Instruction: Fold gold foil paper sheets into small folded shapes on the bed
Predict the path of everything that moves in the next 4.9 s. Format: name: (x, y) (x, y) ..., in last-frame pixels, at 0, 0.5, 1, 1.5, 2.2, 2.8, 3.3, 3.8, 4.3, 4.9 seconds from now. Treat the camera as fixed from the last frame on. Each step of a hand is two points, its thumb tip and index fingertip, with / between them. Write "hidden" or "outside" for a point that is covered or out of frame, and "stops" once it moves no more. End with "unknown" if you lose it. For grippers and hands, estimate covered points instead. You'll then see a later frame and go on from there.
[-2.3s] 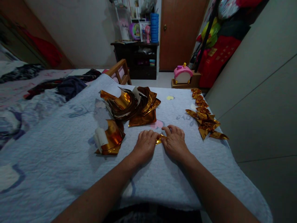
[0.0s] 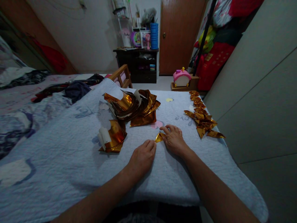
small folded gold foil piece: (159, 138) (162, 136) (163, 136) (161, 136) (161, 135) stops
left hand: (152, 150)/(157, 148) (163, 145)/(163, 139) (160, 139)/(162, 137) (158, 134)/(159, 137) (163, 139)/(163, 132) (162, 140)/(161, 132) (161, 138)/(160, 134) (161, 137)/(160, 134) (160, 136)/(160, 134) (158, 136)/(158, 135)
right hand: (164, 136)/(159, 129) (164, 135)/(162, 133) (164, 137)/(162, 134) (164, 136)/(162, 137) (165, 133)/(164, 133) (166, 137)/(162, 132) (166, 136)/(164, 132) (166, 136)/(164, 134) stops

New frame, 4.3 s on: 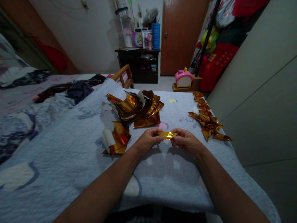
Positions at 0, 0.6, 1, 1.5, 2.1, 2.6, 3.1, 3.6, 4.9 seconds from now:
left hand: (165, 138)/(165, 136) (164, 138)/(163, 138) (164, 139)/(163, 138) (164, 138)/(163, 138) (165, 140)/(163, 138) (164, 136)/(162, 136) (164, 137)/(162, 137) (165, 137)/(162, 137) (167, 140)/(165, 126)

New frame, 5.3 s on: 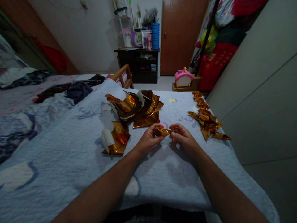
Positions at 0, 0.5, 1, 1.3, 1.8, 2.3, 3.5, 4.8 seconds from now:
small folded gold foil piece: (164, 132) (165, 135) (180, 122) (197, 120) (196, 123) stops
gold foil sheet with white back: hidden hidden hidden hidden hidden hidden (118, 134) (157, 128)
left hand: (167, 138)/(163, 129) (165, 139)/(167, 131) (164, 139)/(167, 131) (164, 140)/(166, 134) (164, 140)/(166, 135) (164, 140)/(167, 136) (132, 130)/(130, 122) (150, 138)/(153, 139)
right hand: (171, 135)/(170, 130) (169, 135)/(170, 135) (182, 126)/(184, 125) (196, 121)/(197, 119) (195, 121)/(195, 122) (192, 121)/(195, 119) (178, 128)/(177, 128) (175, 132)/(174, 125)

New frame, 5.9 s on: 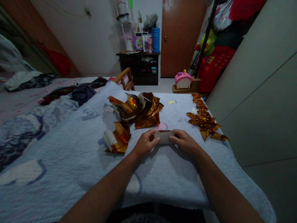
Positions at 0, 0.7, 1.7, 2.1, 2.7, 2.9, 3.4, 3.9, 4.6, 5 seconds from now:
gold foil sheet with white back: (164, 137) (166, 138) (162, 135) (162, 138) (162, 139) (162, 140) (162, 141) (163, 143) (163, 145) (163, 146)
left hand: (161, 139)/(161, 136) (163, 143)/(162, 140) (162, 145)/(162, 133) (161, 143)/(161, 141) (160, 139)/(160, 142) (160, 140)/(159, 143) (160, 141)/(158, 145) (160, 144)/(159, 147) (159, 146)/(158, 149) (160, 147)/(158, 151)

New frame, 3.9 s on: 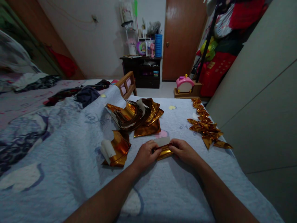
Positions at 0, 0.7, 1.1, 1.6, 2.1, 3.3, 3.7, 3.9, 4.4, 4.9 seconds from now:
left hand: (161, 150)/(160, 153) (160, 153)/(159, 156) (161, 154)/(159, 157) (161, 154)/(160, 157) (161, 152)/(163, 153) (159, 149)/(161, 148) (150, 146)/(152, 135) (121, 117)/(118, 110) (123, 112)/(121, 112) unknown
right hand: (169, 148)/(166, 149) (169, 150)/(167, 152) (169, 151)/(165, 152) (169, 152)/(166, 153) (170, 152)/(164, 151) (172, 150)/(170, 152) stops

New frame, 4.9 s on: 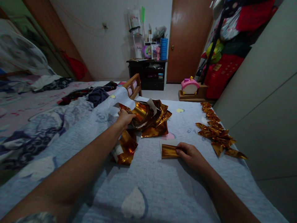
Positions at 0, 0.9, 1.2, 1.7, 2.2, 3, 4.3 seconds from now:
curled gold foil sheet with white back: (134, 108) (136, 99) (141, 110) (141, 113) (137, 116) stops

